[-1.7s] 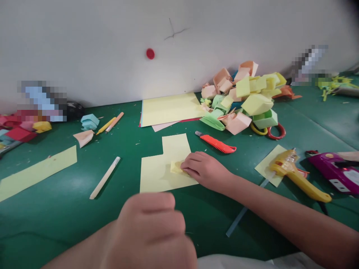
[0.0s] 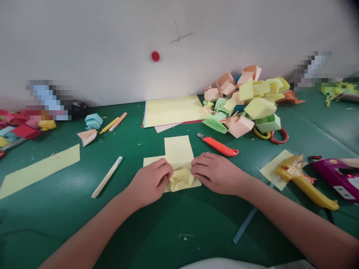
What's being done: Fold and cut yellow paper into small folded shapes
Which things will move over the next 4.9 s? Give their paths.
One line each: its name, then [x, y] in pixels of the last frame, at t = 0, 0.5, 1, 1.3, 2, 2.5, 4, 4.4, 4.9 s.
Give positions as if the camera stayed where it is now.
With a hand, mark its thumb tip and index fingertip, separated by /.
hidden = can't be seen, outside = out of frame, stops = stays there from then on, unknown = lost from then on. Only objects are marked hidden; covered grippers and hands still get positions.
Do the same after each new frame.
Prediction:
left hand: [165, 176]/[169, 180] [157, 178]/[169, 188] [174, 193]/[170, 193] [173, 190]/[175, 189] [172, 184]/[176, 183] [171, 183]/[173, 184] [158, 191]/[168, 195] [168, 173]/[171, 169] [171, 182]/[171, 181]
right hand: [196, 174]/[193, 177] [197, 176]/[194, 178] [197, 187]/[194, 180] [201, 191]/[193, 180] [190, 191]/[184, 187] [188, 177]/[187, 181] [203, 181]/[197, 184] [192, 176]/[188, 170] [191, 182]/[188, 178]

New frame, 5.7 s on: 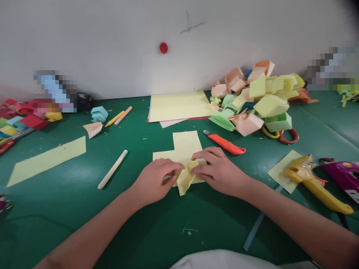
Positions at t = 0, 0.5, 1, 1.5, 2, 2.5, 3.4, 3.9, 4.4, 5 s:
small folded yellow paper: [186, 178] [186, 173] [185, 169] [185, 174] [186, 175] [186, 173] [187, 171] [183, 172] [184, 171] [185, 176]
left hand: [174, 174]/[184, 170] [178, 176]/[178, 176] [175, 178]/[181, 168] [181, 186]/[182, 178] [182, 187]/[183, 182] [180, 175]/[180, 176] [178, 178]/[178, 179] [167, 178]/[169, 181] [175, 174]/[175, 168] [175, 178]/[174, 175]
right hand: [199, 171]/[192, 173] [199, 183]/[188, 183] [198, 176]/[194, 173] [194, 179]/[191, 173] [195, 179]/[192, 177] [193, 171]/[192, 172] [197, 175]/[189, 175] [205, 175]/[199, 174] [197, 171]/[195, 174] [198, 176]/[196, 174]

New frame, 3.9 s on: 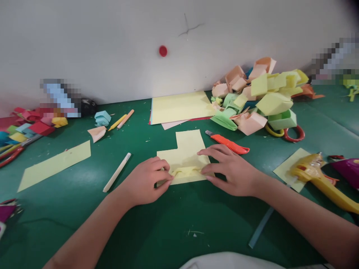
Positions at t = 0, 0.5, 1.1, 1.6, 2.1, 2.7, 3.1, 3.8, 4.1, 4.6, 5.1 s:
small folded yellow paper: [187, 173] [188, 172] [188, 177] [197, 186] [200, 162] [198, 162] [198, 162] [201, 165] [201, 167] [200, 166] [201, 169]
left hand: [170, 179]/[172, 183] [179, 175]/[178, 170] [179, 179]/[177, 176] [184, 175]/[186, 176] [193, 160]/[194, 156] [193, 154]/[192, 159] [194, 158]/[193, 160] [194, 158]/[193, 163] [197, 161]/[195, 163] [194, 163]/[197, 164] [195, 165]/[196, 170]
right hand: [209, 176]/[203, 175] [200, 172]/[199, 175] [202, 176]/[199, 175] [199, 179]/[194, 180] [209, 157]/[205, 159] [206, 157]/[201, 158] [204, 159]/[199, 162] [205, 160]/[204, 164] [202, 163]/[200, 164] [203, 163]/[200, 160] [202, 164]/[203, 165]

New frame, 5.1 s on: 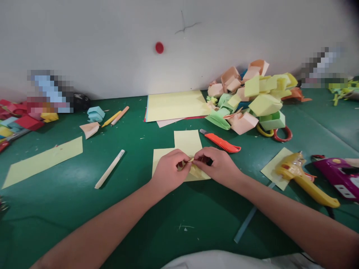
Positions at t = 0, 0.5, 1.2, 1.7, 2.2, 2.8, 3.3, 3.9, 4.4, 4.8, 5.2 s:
left hand: [188, 163]/[188, 168] [191, 164]/[191, 164] [190, 163]/[193, 162] [191, 165]/[193, 167] [195, 167]/[192, 163] [193, 164]/[190, 166] [192, 161]/[190, 162] [190, 161]/[190, 163] [194, 157]/[194, 160] [189, 165]/[186, 170] [194, 168]/[190, 166]
right hand: [194, 162]/[196, 163] [196, 164]/[197, 166] [198, 160]/[205, 163] [200, 165]/[203, 166] [201, 169]/[200, 169] [197, 163]/[197, 165] [198, 163]/[195, 162] [201, 157]/[197, 157] [198, 158]/[196, 153] [196, 167]/[194, 167] [197, 163]/[199, 166]

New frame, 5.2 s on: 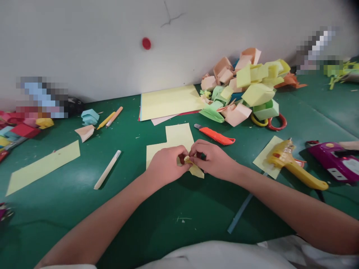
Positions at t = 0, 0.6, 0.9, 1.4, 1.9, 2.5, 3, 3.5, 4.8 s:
small folded yellow paper: [193, 167] [189, 168] [188, 168] [189, 168] [190, 167] [187, 164] [189, 163] [189, 163] [195, 151]
left hand: [189, 163]/[185, 162] [183, 162]/[179, 166] [182, 160]/[182, 162] [181, 162]/[187, 163] [185, 160]/[185, 160] [184, 156]/[187, 159] [185, 153]/[189, 154] [185, 154]/[187, 159] [186, 153]/[190, 147]
right hand: [191, 158]/[193, 161] [193, 162]/[191, 162] [194, 162]/[190, 161] [196, 161]/[192, 163] [195, 162]/[191, 160] [191, 156]/[190, 156] [190, 151]/[190, 160] [189, 151]/[185, 156] [207, 141]/[187, 145]

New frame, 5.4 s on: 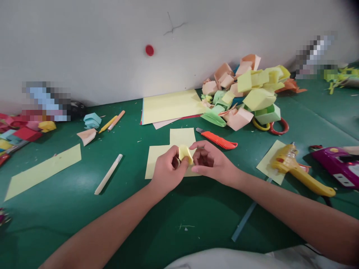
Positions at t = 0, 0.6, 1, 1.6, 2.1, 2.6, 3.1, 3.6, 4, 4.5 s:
small folded yellow paper: [185, 155] [186, 160] [186, 158] [192, 159] [191, 162] [189, 161] [190, 158] [188, 157] [189, 158] [192, 158]
left hand: [186, 159]/[182, 161] [190, 160]/[182, 166] [190, 159]/[185, 158] [189, 155]/[186, 161] [186, 156]/[188, 158] [187, 153]/[183, 157] [191, 157]/[187, 152] [184, 154]/[183, 152] [186, 153]/[183, 157] [185, 155]/[180, 164]
right hand: [192, 170]/[191, 151] [192, 159]/[193, 165] [191, 163]/[192, 163] [196, 156]/[195, 156] [196, 162]/[194, 163] [195, 161]/[193, 162] [196, 157]/[194, 158] [194, 156]/[192, 156] [196, 156]/[191, 157] [197, 156]/[194, 156]

